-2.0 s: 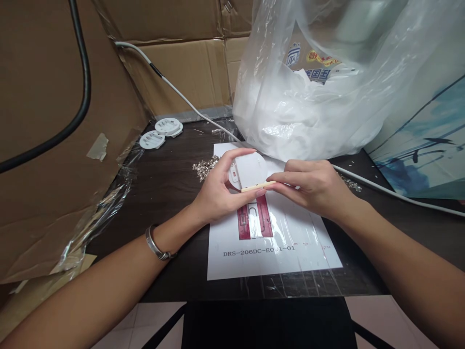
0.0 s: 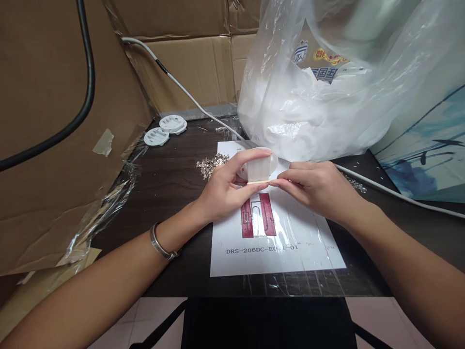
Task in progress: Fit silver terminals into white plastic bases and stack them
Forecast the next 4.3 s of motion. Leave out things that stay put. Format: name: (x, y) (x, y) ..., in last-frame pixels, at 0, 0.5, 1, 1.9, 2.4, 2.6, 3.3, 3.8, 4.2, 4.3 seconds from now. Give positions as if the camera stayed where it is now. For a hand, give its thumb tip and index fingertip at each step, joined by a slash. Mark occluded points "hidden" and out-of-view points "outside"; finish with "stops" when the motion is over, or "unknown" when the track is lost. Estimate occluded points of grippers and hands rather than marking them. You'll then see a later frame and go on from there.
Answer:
round white plastic base: (257, 167) (263, 172) (265, 176) (257, 174) (259, 181) (260, 180) (261, 175) (263, 159) (262, 163) (266, 171)
thin wooden stick: (264, 182) (265, 184) (265, 188) (280, 157) (284, 159) (291, 159) (295, 161) (301, 161) (291, 167) (295, 157)
left hand: (268, 188)/(270, 156) (268, 191)/(280, 163) (267, 193)/(284, 171) (268, 189)/(267, 159) (267, 184)/(272, 166) (262, 176)/(273, 163) (260, 177)/(268, 148) (261, 173)/(255, 145) (261, 168)/(262, 154) (260, 170)/(266, 160)
right hand: (274, 183)/(281, 188) (273, 187)/(278, 194) (272, 188)/(277, 199) (272, 166)/(288, 184) (269, 168)/(272, 182) (267, 174)/(269, 178) (269, 178)/(270, 173) (274, 171)/(274, 165) (273, 172)/(276, 157) (276, 166)/(272, 152)

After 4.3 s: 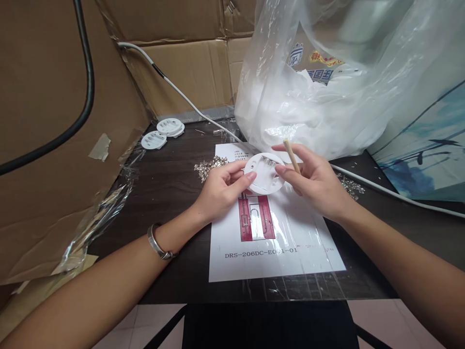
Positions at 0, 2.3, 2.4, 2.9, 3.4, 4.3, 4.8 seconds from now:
round white plastic base: (264, 174) (256, 172) (256, 171) (255, 172) (254, 172) (156, 104) (165, 123)
thin wooden stick: (293, 159) hidden (368, 100) (296, 157) (299, 153) (293, 156) (288, 163)
left hand: (258, 172)/(264, 162) (242, 165)/(238, 173) (242, 165)/(237, 173) (249, 167)/(236, 181) (246, 167)/(235, 190) (157, 114)/(161, 120) (158, 119)/(155, 130)

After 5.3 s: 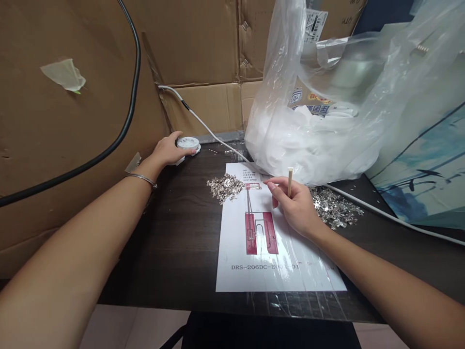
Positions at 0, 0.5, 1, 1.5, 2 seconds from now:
left hand: (195, 152)/(184, 137) (198, 147)/(187, 140) (197, 153)/(183, 136) (185, 162)/(172, 146) (180, 164)/(175, 142)

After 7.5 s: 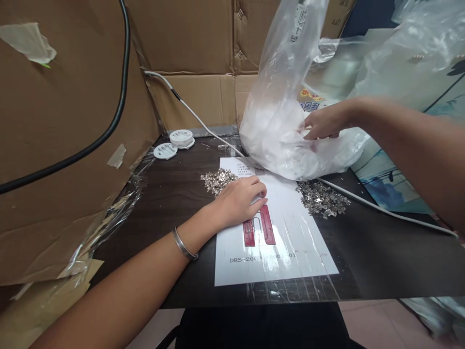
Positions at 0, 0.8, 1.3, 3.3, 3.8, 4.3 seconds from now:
thin wooden stick: (305, 128) (310, 98) (392, 53) hidden hidden (297, 149)
round white plastic base: hidden hidden (372, 87) (273, 192) (276, 202) (280, 212)
left hand: (265, 199)/(262, 200) (265, 199)/(262, 200) (266, 200)/(264, 200) (275, 188)/(277, 177) (288, 206)/(285, 190) (296, 231)/(290, 199)
right hand: (304, 137)/(304, 138) (317, 110)/(322, 119) (382, 77)/(398, 95) outside/(287, 320) unknown

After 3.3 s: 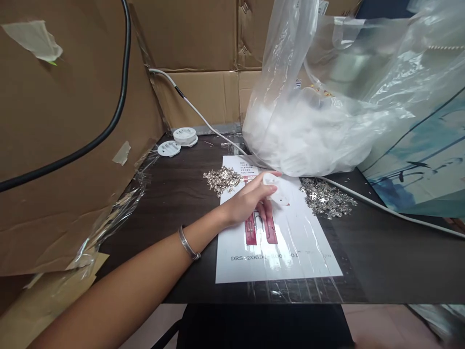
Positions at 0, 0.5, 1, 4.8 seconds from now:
round white plastic base: (275, 191) (279, 201) (282, 211) (280, 218)
left hand: (278, 187)/(280, 176) (291, 205)/(288, 189) (299, 231)/(293, 198) (292, 245)/(284, 205)

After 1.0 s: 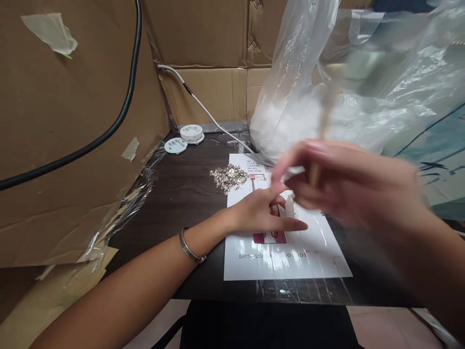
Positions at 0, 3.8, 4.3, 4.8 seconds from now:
thin wooden stick: (320, 141) hidden hidden (387, 167)
left hand: (310, 229)/(303, 197) (304, 243)/(294, 203) (302, 244)/(293, 203) (301, 238)/(292, 200)

